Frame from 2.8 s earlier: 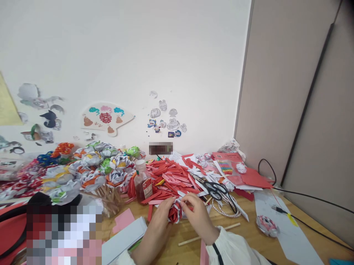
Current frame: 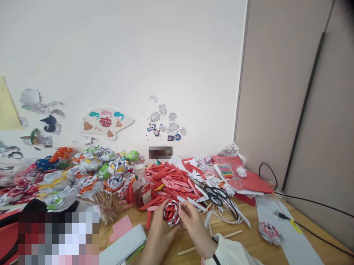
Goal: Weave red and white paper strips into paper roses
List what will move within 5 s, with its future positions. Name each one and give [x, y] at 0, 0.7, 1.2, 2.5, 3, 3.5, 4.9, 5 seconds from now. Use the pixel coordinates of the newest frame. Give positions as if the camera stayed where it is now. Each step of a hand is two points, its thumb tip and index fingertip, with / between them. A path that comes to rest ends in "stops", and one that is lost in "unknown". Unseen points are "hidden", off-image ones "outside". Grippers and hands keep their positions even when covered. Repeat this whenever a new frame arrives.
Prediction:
left hand: [176, 222]/[169, 201] [168, 223]/[170, 204] [169, 221]/[168, 203] [165, 227]/[171, 207] [165, 225]/[170, 205] [165, 225]/[170, 205] [170, 219]/[168, 200] [170, 220]/[168, 200]

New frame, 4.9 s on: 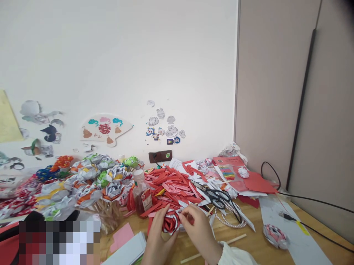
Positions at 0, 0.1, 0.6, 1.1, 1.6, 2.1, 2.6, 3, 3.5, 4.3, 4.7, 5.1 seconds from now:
left hand: [172, 226]/[169, 206] [172, 227]/[169, 206] [171, 231]/[172, 209] [172, 231]/[172, 209] [171, 228]/[169, 208] [171, 229]/[171, 209] [171, 231]/[172, 209] [172, 231]/[172, 210] [171, 230]/[173, 209] [173, 233]/[176, 212] stops

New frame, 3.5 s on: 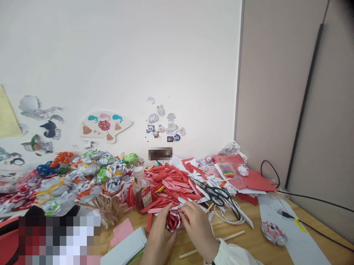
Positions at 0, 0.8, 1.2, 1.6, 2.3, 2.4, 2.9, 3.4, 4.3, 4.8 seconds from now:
left hand: [171, 226]/[172, 206] [172, 229]/[175, 208] [171, 228]/[176, 209] [170, 230]/[176, 209] [170, 228]/[175, 208] [171, 228]/[174, 209] [172, 226]/[174, 208] [178, 230]/[170, 200] [174, 223]/[169, 203] [174, 224]/[169, 203]
right hand: [183, 212]/[179, 216] [183, 211]/[182, 213] [183, 211]/[181, 217] [184, 212]/[182, 216] [186, 211]/[180, 214] [185, 213]/[179, 215] [185, 212]/[178, 209] [181, 218]/[180, 221] [179, 219]/[178, 221] [179, 222]/[178, 222]

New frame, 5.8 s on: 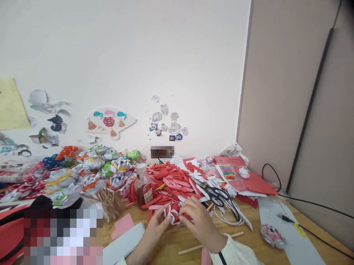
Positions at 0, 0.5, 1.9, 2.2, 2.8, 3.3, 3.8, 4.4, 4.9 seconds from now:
left hand: [171, 215]/[176, 206] [171, 215]/[176, 205] [170, 219]/[170, 200] [172, 220]/[169, 198] [172, 219]/[165, 196] stops
right hand: [180, 217]/[181, 220] [178, 217]/[180, 221] [175, 217]/[174, 221] [177, 216]/[175, 220] [175, 219]/[173, 220] [175, 220]/[175, 222] [175, 217]/[177, 219] [177, 213]/[179, 217] [175, 214]/[174, 218]

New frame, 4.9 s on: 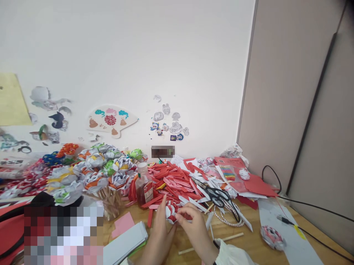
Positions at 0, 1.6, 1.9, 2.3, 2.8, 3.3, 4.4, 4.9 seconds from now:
left hand: [172, 218]/[166, 196] [176, 220]/[165, 197] [176, 221]/[168, 196] [173, 215]/[171, 197] [174, 218]/[173, 201] [176, 218]/[174, 201] [176, 218]/[174, 203] [177, 221]/[172, 199]
right hand: [176, 213]/[175, 217] [176, 212]/[177, 217] [178, 215]/[179, 218] [183, 208]/[181, 210] [181, 210]/[180, 215] [180, 214]/[180, 215] [178, 213]/[177, 215] [179, 215]/[179, 217]

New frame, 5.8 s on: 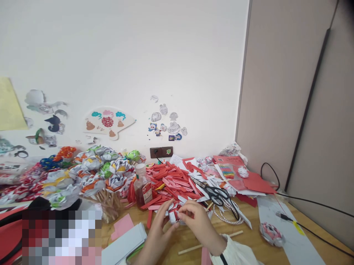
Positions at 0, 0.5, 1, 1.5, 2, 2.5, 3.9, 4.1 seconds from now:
left hand: [177, 221]/[173, 202] [176, 224]/[174, 203] [175, 224]/[175, 204] [175, 218]/[171, 199] [168, 209]/[170, 194] [169, 208]/[173, 196] [172, 213]/[171, 200] [173, 213]/[171, 201]
right hand: [178, 213]/[176, 215] [179, 215]/[178, 218] [180, 218]/[178, 220] [186, 200]/[183, 206] [180, 205]/[178, 203] [185, 204]/[181, 203] [181, 211]/[178, 213] [180, 212]/[179, 215]

